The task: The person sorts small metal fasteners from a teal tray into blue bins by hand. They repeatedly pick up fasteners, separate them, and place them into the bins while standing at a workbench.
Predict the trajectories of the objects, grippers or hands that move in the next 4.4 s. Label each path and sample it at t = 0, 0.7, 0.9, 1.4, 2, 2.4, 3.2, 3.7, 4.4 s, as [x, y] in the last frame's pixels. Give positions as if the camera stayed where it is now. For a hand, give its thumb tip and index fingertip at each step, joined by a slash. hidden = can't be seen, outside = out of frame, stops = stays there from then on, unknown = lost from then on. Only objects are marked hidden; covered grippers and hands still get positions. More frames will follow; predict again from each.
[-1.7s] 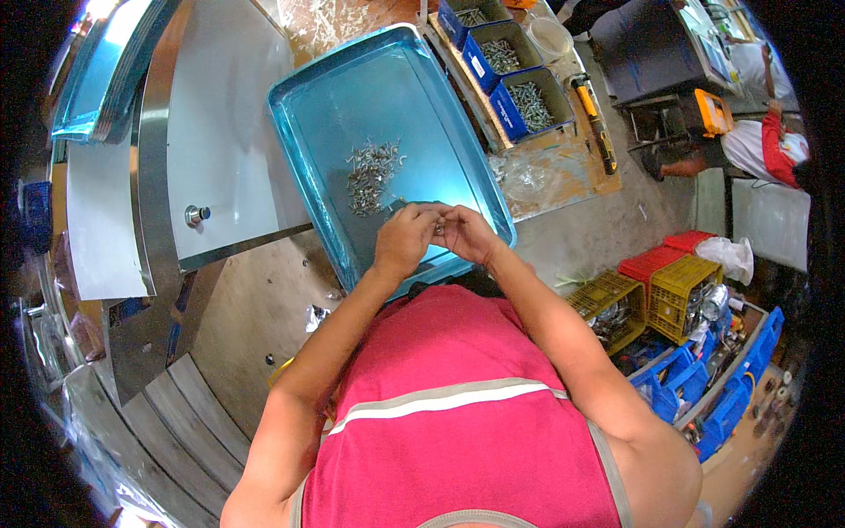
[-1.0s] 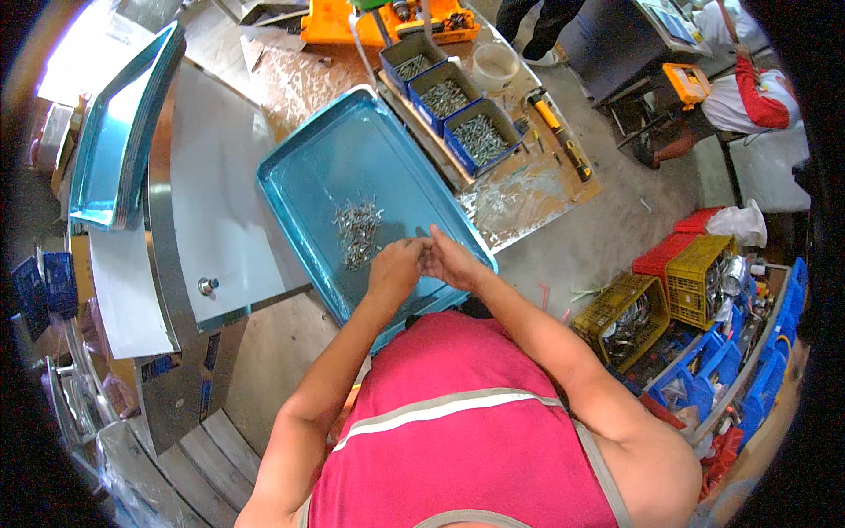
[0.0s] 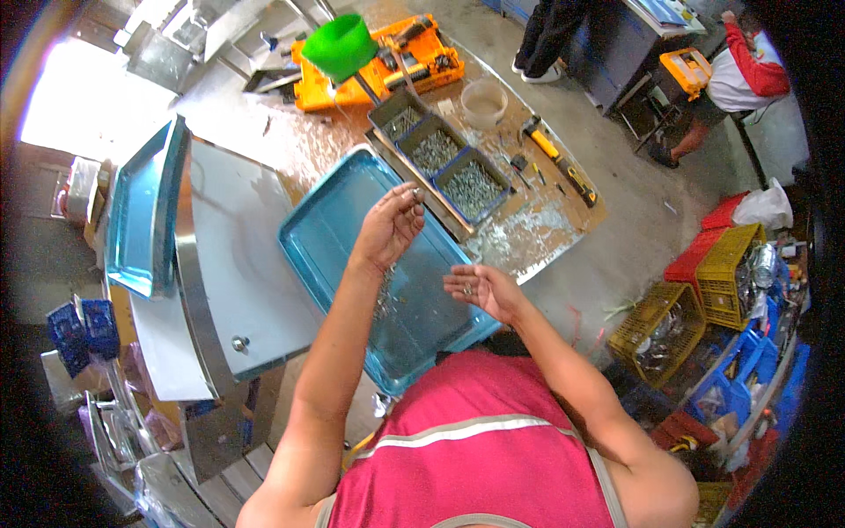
small bunch of silver screws: [417, 195] [415, 139] [422, 143] hidden hidden hidden hidden hidden hidden
left hand: [404, 195]/[411, 187] [407, 136]/[411, 131] [420, 141]/[422, 135] [443, 161]/[440, 152] [400, 241]/[396, 233] [363, 332]/[361, 326] [398, 320]/[394, 315] [400, 314]/[400, 311] [384, 321]/[376, 314]
right hand: [474, 267]/[453, 271] [480, 279]/[471, 264] [480, 279]/[471, 267] [479, 280]/[471, 267] [465, 178]/[451, 165] [311, 22]/[311, 18] [421, 314]/[421, 307] [434, 295]/[429, 301] [408, 305]/[411, 296]

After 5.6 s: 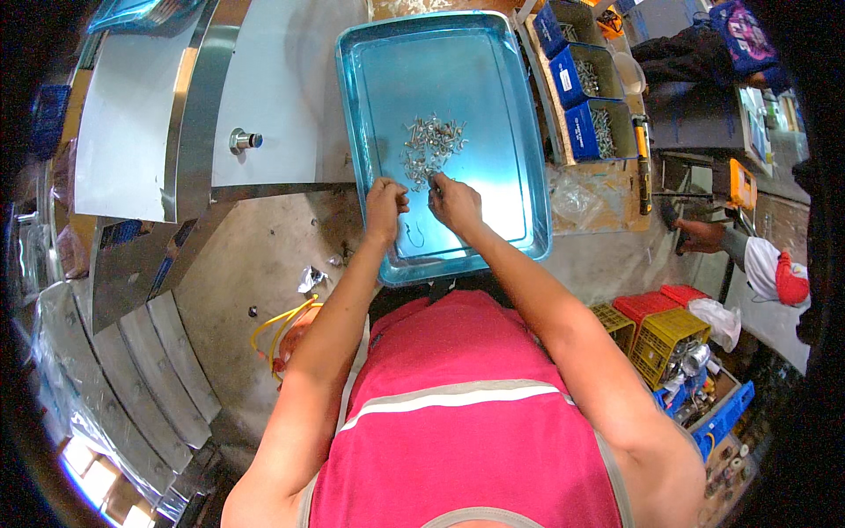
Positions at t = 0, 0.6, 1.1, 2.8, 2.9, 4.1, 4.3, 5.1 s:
handful of silver screws: hidden hidden hidden hidden hidden [503, 145] [560, 121] [584, 103]
few small metal nuts: hidden hidden hidden hidden hidden [568, 201] [592, 212] hidden
left hand: [398, 188]/[398, 186] [421, 189]/[408, 188] [411, 192]/[408, 192] [426, 192]/[415, 190] [427, 193]/[416, 190] [491, 116]/[515, 126] [551, 86]/[574, 104] [581, 73]/[594, 88]
right hand: [434, 193]/[438, 187] [481, 194]/[477, 195] [452, 184]/[459, 176] [618, 67]/[621, 70] [614, 60]/[620, 63] [573, 197]/[556, 180] [591, 214]/[585, 196] [631, 213]/[626, 207]

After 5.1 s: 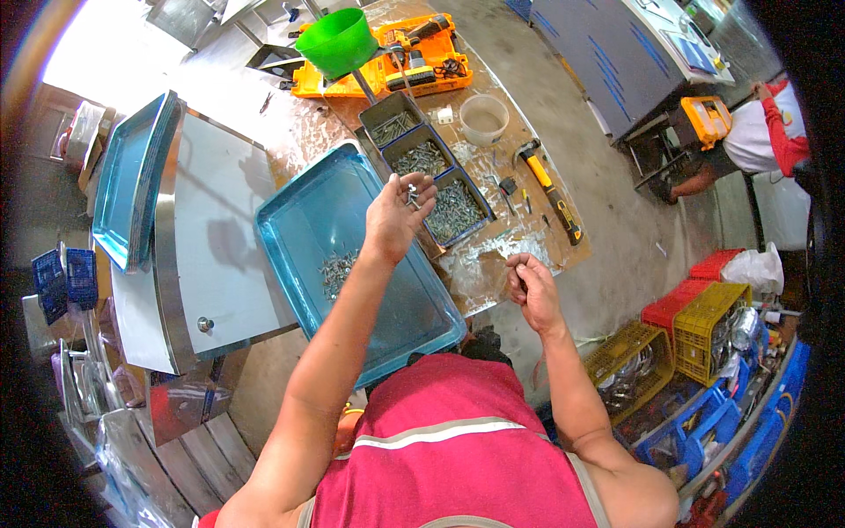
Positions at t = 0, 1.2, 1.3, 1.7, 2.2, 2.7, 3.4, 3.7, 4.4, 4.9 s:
left hand: [393, 175]/[419, 175] [333, 333]/[331, 328] [336, 330]/[336, 325] [338, 311]/[336, 306] [347, 306]/[343, 304] [354, 330]/[348, 325] [348, 320]/[342, 319] [343, 318]/[338, 315] [336, 302]/[334, 302] [429, 203]/[426, 204]
right hand: [520, 268]/[511, 265] [349, 63]/[342, 56] [367, 153]/[360, 145] [382, 313]/[380, 306] [359, 310]/[361, 306] [371, 312]/[373, 306] [362, 308]/[365, 303] [360, 305]/[363, 301] [404, 312]/[407, 314] [430, 308]/[435, 309]

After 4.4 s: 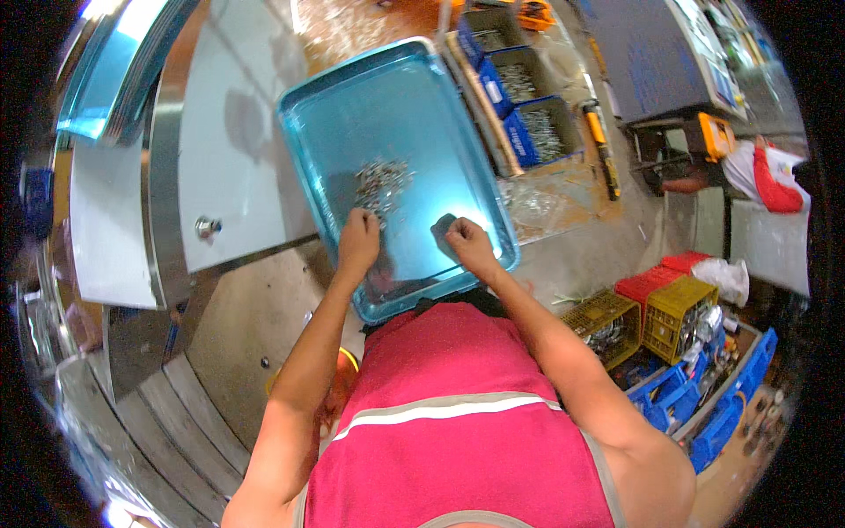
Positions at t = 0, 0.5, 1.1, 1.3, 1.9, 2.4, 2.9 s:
small bunch of silver screws: hidden hidden [522, 111] [524, 106] [514, 96] hidden hidden
left hand: [373, 213]/[366, 214] [536, 121]/[523, 121] [512, 95]/[526, 103] [515, 91]/[531, 99] [510, 76]/[523, 84] [480, 105]/[476, 96] [383, 235]/[378, 228]
right hand: [448, 235]/[450, 237] [475, 234]/[478, 236] [480, 228]/[480, 230] [480, 229]/[479, 232] [479, 228]/[480, 232] [539, 175]/[534, 178] outside

